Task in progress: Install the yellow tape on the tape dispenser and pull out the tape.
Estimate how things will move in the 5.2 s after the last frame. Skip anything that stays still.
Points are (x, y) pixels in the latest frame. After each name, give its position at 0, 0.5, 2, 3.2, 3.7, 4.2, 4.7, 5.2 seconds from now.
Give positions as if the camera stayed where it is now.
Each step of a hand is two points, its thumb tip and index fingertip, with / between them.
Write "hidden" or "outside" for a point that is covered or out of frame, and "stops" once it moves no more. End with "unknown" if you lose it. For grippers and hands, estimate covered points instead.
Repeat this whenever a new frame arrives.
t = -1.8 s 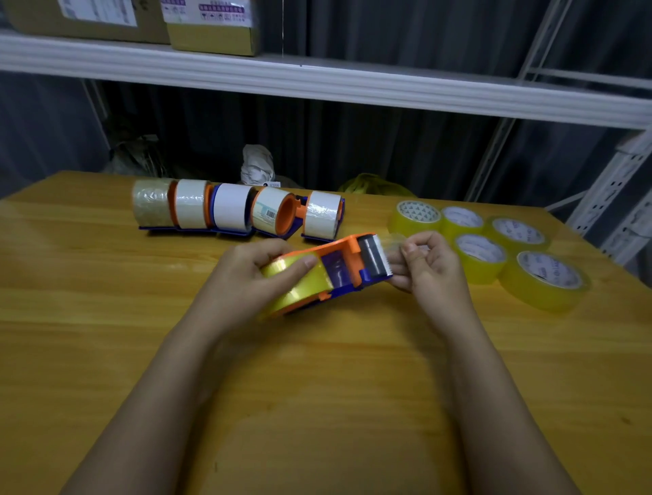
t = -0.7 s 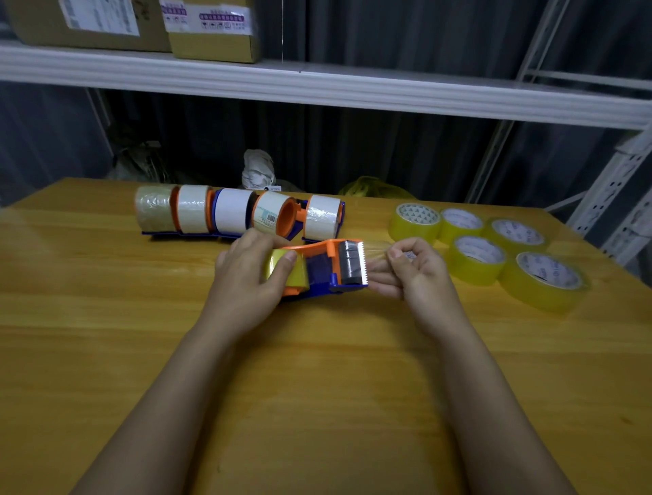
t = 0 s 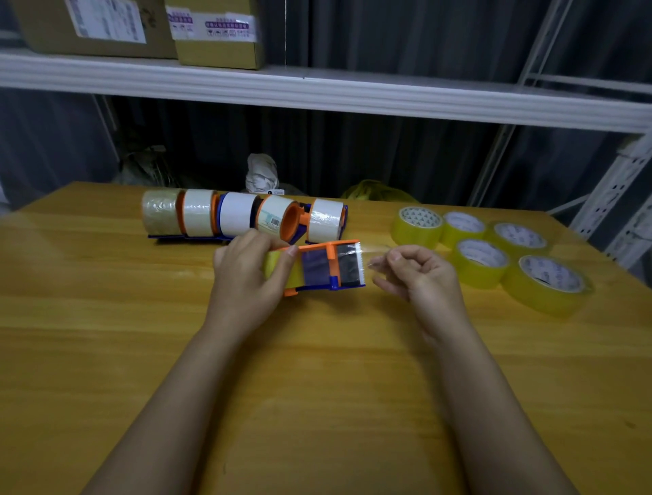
orange and blue tape dispenser with yellow tape: (310, 267) (311, 268) (313, 258) (324, 259) (324, 256) (319, 255) (317, 257) (315, 250)
left hand: (293, 247)/(288, 252) (282, 248)/(291, 251) (278, 241)/(285, 244) (283, 240)/(294, 243) (285, 241)/(297, 243) (283, 238)/(294, 236) (280, 236)/(295, 237) (275, 230)/(289, 228)
right hand: (389, 253)/(383, 255) (392, 249)/(382, 254) (371, 251)/(367, 251) (386, 246)/(375, 242) (378, 245)/(372, 242) (399, 232)/(387, 220) (383, 239)/(368, 221) (360, 252)/(363, 219)

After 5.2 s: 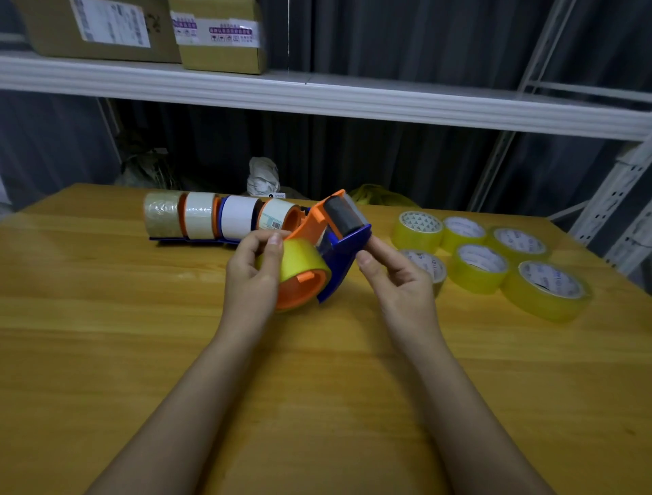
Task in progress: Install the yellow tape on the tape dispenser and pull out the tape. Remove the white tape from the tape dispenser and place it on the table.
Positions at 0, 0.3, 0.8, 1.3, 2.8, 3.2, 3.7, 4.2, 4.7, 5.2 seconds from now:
orange and blue tape dispenser with yellow tape: (316, 254) (317, 253) (357, 249) (267, 253) (104, 288) stops
orange and blue tape dispenser: (324, 221) (324, 221) (324, 221) (324, 221) (323, 230) (328, 235) (293, 283) (301, 298) (312, 296) (315, 298)
white tape roll: (327, 218) (327, 218) (327, 218) (327, 218) (315, 223) (321, 227) (289, 257) (278, 274) (293, 282) (297, 284)
left hand: (276, 233)/(290, 232) (281, 231)/(293, 229) (321, 253)/(339, 235) (262, 241)/(273, 230) (261, 220)/(266, 225) (274, 227)/(278, 236) (282, 225)/(299, 231) (269, 239)/(280, 243) (293, 283)/(282, 230) (277, 284)/(281, 235)
right hand: (360, 256)/(363, 224) (344, 262)/(358, 223) (320, 280)/(373, 223) (261, 229)/(258, 239) (307, 241)/(327, 191) (318, 251)/(333, 204) (282, 291)/(309, 226) (305, 278)/(300, 237) (312, 301)/(315, 248) (317, 295)/(316, 251)

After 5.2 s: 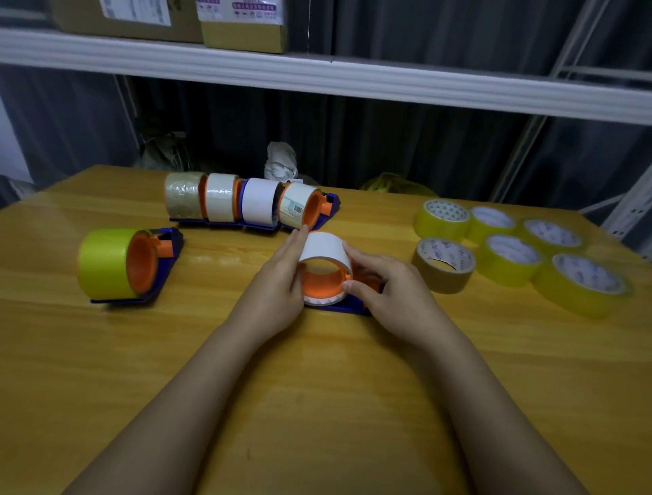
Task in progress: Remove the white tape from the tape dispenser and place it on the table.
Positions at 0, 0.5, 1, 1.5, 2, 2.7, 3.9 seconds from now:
orange and blue tape dispenser: (338, 284) (332, 284) (341, 281) (330, 225) (339, 223) (290, 223) (368, 178)
white tape roll: (324, 267) (325, 269) (340, 277) (351, 260) (362, 261) (381, 248) (374, 260)
left hand: (301, 268)/(307, 217) (293, 267)/(302, 217) (322, 233)/(340, 246) (342, 246)/(355, 254) (341, 244)/(355, 256) (256, 205)/(277, 219) (359, 137)/(366, 166)
right hand: (342, 280)/(342, 235) (340, 275)/(346, 242) (370, 257)/(355, 234) (366, 228)/(342, 233) (365, 231)/(345, 236) (363, 249)/(398, 202) (410, 219)/(442, 184)

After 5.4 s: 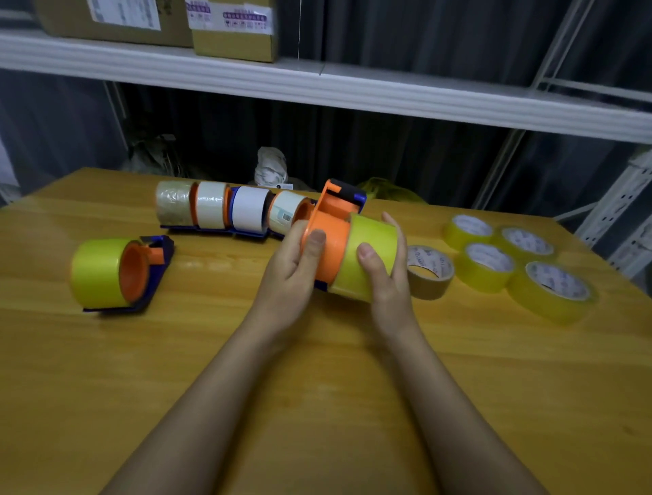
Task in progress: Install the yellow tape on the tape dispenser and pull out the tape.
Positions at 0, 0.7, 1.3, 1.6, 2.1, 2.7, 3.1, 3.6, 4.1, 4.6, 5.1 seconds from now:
orange and blue tape dispenser: (328, 233) (288, 226) (300, 226) (316, 218) (339, 210) (332, 254) (328, 273) (332, 259) (344, 251) (344, 252) (346, 244)
white tape roll: hidden (369, 251) (422, 217) (403, 236) (417, 221) stops
yellow tape roll with dotted core: (365, 258) (329, 234) (341, 232) (357, 223) (378, 216) (370, 266) (357, 274) (363, 270) (370, 270) stops
brown tape roll: (427, 272) (427, 272) (427, 272) (427, 272) (422, 245) (424, 253) stops
left hand: (331, 226)/(339, 234) (330, 245)/(303, 212) (340, 237)/(315, 209) (354, 229)/(328, 200) (376, 221)/(351, 195) (360, 257)/(348, 241) (318, 238)/(336, 241) (319, 232)/(343, 243) (331, 236)/(355, 251) (338, 240)/(364, 247) (336, 235)/(363, 233)
right hand: (359, 247)/(377, 211) (348, 261)/(351, 269) (408, 221)/(412, 236) (392, 230)/(401, 232) (387, 231)/(400, 210) (370, 239)/(374, 215) (337, 275)/(365, 222) (347, 262)/(365, 228) (357, 255)/(372, 227) (358, 252)/(370, 230) (349, 260)/(374, 224)

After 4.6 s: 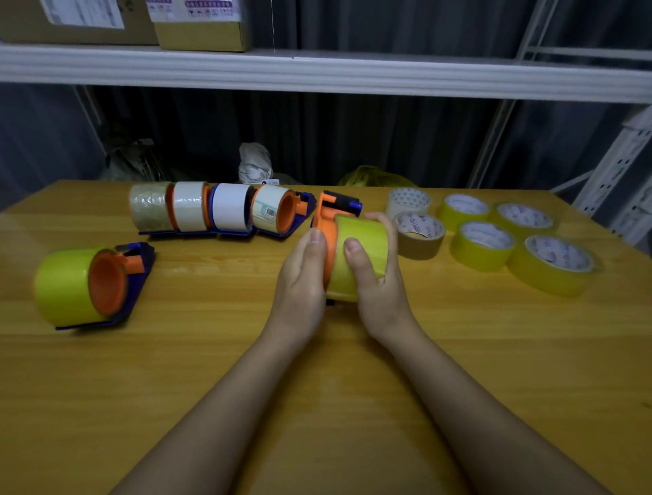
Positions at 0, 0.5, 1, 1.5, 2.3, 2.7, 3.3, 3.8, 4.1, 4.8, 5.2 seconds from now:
orange and blue tape dispenser: (329, 240) (331, 231) (324, 235) (338, 211) (340, 224) (323, 237) (329, 232) (337, 209) (335, 216) (326, 216) (321, 218)
yellow tape roll with dotted core: (358, 257) (356, 254) (346, 252) (366, 250) (342, 256) (338, 261) (339, 259) (334, 252) (338, 257) (325, 255) (321, 248)
left hand: (322, 227)/(351, 232) (319, 222)/(349, 218) (311, 220)/(346, 223) (344, 225)/(357, 214) (307, 208)/(354, 227) (298, 209)/(343, 207) (330, 226)/(350, 226) (316, 228)/(355, 243) (335, 257)/(351, 225) (321, 252)/(340, 232) (314, 243)/(336, 225)
right hand: (344, 238)/(357, 214) (335, 247)/(360, 207) (326, 258)/(354, 196) (366, 223)/(366, 208) (333, 256)/(353, 204) (330, 241)/(335, 207) (332, 232)/(335, 198) (313, 275)/(345, 198) (329, 247)/(336, 211) (326, 258)/(337, 207) (310, 278)/(338, 196)

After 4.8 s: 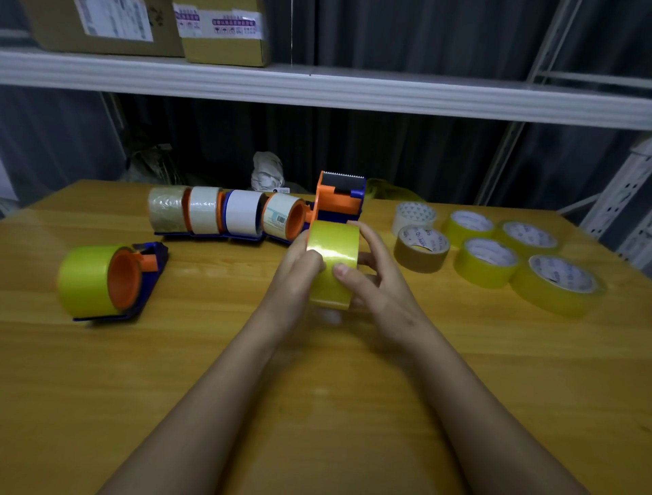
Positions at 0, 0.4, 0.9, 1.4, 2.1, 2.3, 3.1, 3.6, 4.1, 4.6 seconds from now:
orange and blue tape dispenser: (335, 227) (330, 228) (337, 234) (338, 233) (335, 234) (338, 235) (316, 242) (315, 258) (301, 267) (302, 268)
yellow tape roll with dotted core: (332, 263) (328, 256) (337, 268) (335, 263) (342, 266) (343, 266) (339, 263) (333, 282) (326, 290) (327, 291)
left hand: (328, 260)/(348, 243) (323, 251)/(344, 236) (331, 256)/(352, 238) (329, 251)/(346, 242) (336, 267)/(352, 235) (338, 270)/(355, 237) (337, 241)/(337, 259) (327, 246)/(331, 258) (353, 263)/(337, 266) (352, 266)/(334, 279)
right hand: (333, 267)/(345, 218) (317, 284)/(347, 208) (339, 251)/(336, 236) (321, 276)/(340, 214) (349, 277)/(343, 218) (348, 271)/(341, 219) (351, 246)/(348, 235) (350, 256)/(346, 254) (347, 275)/(342, 277) (349, 274)/(345, 277)

